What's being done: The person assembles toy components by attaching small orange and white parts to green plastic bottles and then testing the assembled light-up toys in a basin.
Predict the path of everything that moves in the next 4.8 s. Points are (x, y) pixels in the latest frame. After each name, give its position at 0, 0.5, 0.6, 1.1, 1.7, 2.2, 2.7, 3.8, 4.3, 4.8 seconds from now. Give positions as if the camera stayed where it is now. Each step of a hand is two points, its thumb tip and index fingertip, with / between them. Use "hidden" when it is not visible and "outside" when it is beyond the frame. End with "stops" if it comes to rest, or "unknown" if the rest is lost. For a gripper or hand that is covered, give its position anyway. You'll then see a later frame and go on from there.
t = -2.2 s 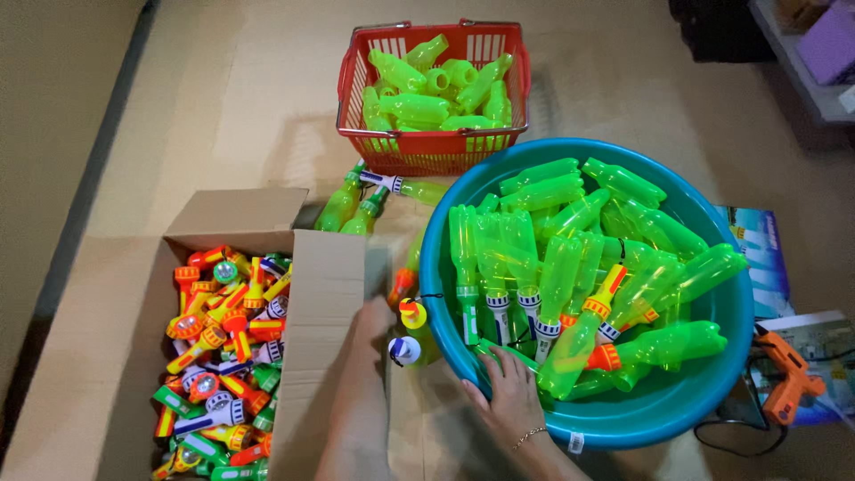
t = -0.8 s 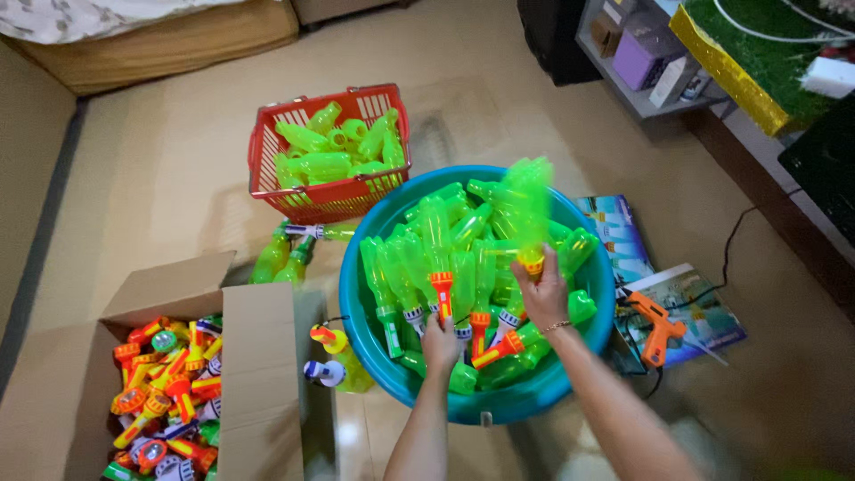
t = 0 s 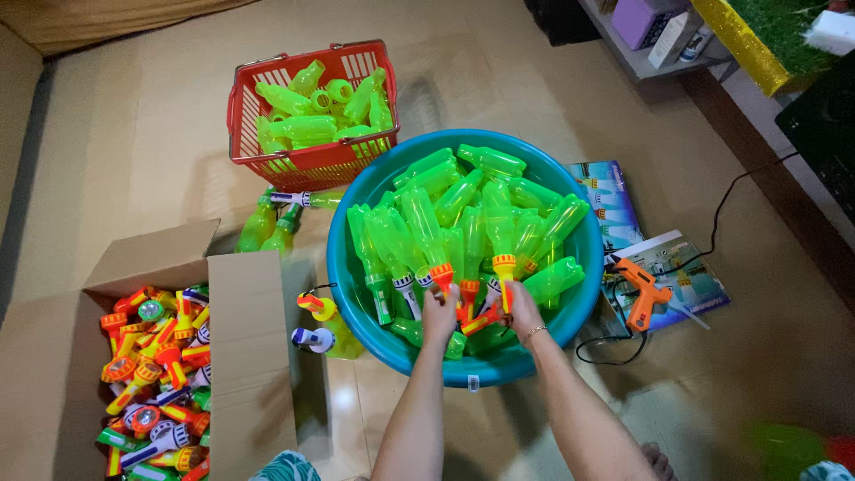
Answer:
green bottle toy with orange flashlight handle: (430, 246) (430, 236) (430, 233) (428, 199) (430, 201) (423, 209) stops
green bottle toy with yellow flashlight handle: (501, 240) (501, 232) (501, 229) (483, 195) (463, 194) (473, 193) stops
green bottle toy with red-orange flashlight handle: (537, 290) (537, 290) (537, 290) (537, 290) (537, 290) (537, 290) (537, 290) (514, 293) (550, 253) (492, 202)
left hand: (454, 286)/(441, 288) (449, 275)/(433, 263) (447, 275)/(436, 265) (434, 232)/(431, 240) (445, 240)/(429, 237) (424, 262)/(414, 258) (424, 247)/(389, 237) (452, 254)/(430, 254) (418, 283)/(414, 281) (416, 266)/(399, 253)
right hand: (508, 284)/(501, 291) (500, 275)/(518, 268) (499, 272)/(517, 264) (486, 235)/(493, 241) (467, 226)/(467, 241) (488, 263)/(498, 254) (524, 299)/(529, 307) (486, 306)/(500, 311) (540, 264)/(540, 267) (517, 221)/(501, 230)

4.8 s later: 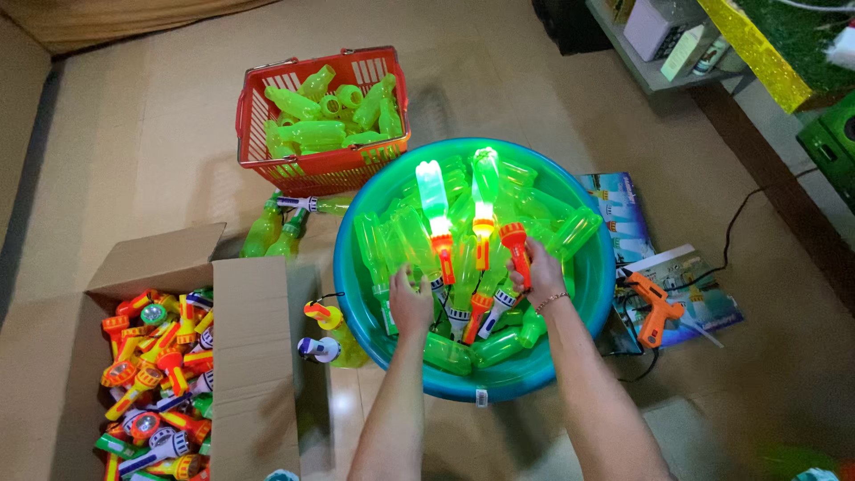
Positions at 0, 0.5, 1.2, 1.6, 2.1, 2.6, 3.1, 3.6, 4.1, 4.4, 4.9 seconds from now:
green bottle toy with red-orange flashlight handle: (505, 216) (514, 214) (518, 207) (523, 208) (516, 223) (516, 227) (497, 236) (515, 246) (521, 248) stops
green bottle toy with white flashlight handle: (425, 261) (422, 250) (404, 248) (397, 263) (408, 265) (420, 256) (417, 257) (420, 244) (417, 243) (408, 244) (405, 241)
left hand: (425, 278)/(407, 264) (440, 251)/(393, 238) (415, 235)/(384, 229) (393, 238)/(374, 238) (409, 254)/(391, 255) (442, 284)/(418, 266) (428, 279)/(428, 283) (440, 280)/(418, 269) (432, 278)/(411, 277) (433, 285)/(423, 283) (418, 282)/(423, 277)
right hand: (530, 237)/(512, 245) (535, 246)/(521, 260) (528, 249)/(524, 255) (525, 253)/(522, 256) (516, 258)/(511, 264) (507, 267)/(513, 265) (486, 284)/(506, 269) (492, 293)/(500, 293) stops

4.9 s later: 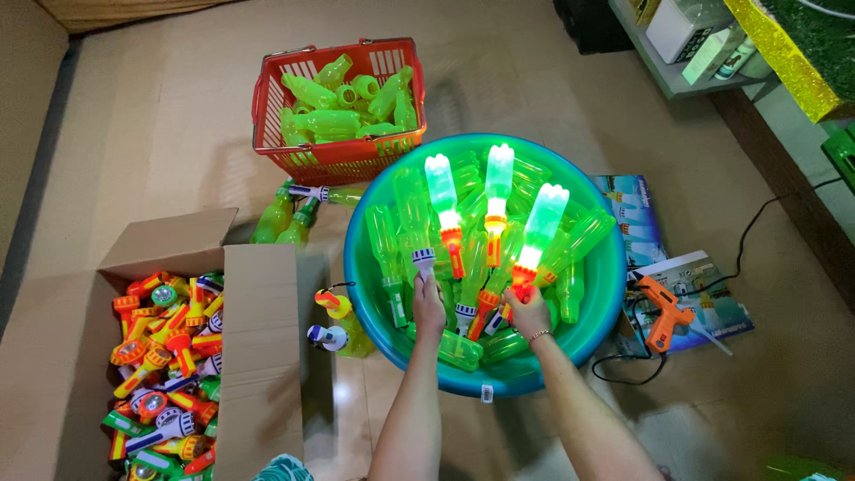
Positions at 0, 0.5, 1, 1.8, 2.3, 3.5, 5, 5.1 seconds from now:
green bottle toy with red-orange flashlight handle: (534, 249) (537, 236) (537, 247) (522, 271) (530, 332) stops
green bottle toy with white flashlight handle: (419, 234) (429, 227) (435, 244) (435, 248) (453, 280) stops
left hand: (430, 276)/(434, 271) (437, 274)/(445, 280) (451, 286)/(438, 280) (455, 296)/(435, 281) (487, 265)/(452, 224) (499, 254)/(443, 212) (506, 252)/(448, 210) (507, 253)/(448, 211)
right hand: (506, 290)/(511, 292) (508, 287)/(516, 287) (509, 293)/(525, 293) (504, 304)/(541, 295) (497, 269)/(537, 225) (506, 267)/(556, 216) (514, 267)/(565, 212) (513, 266)/(566, 211)

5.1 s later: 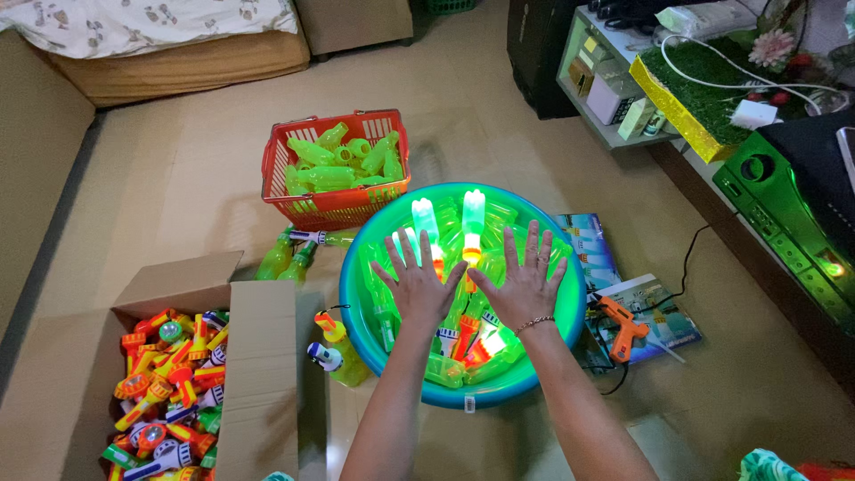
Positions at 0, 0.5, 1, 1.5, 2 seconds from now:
left hand: (466, 262)/(419, 232) (463, 261)/(418, 231) (460, 265)/(416, 233) (456, 309)/(416, 277) (450, 307)/(412, 275)
right hand: (471, 273)/(511, 228) (469, 275)/(508, 230) (473, 278)/(511, 235) (480, 316)/(516, 274) (466, 313)/(499, 270)

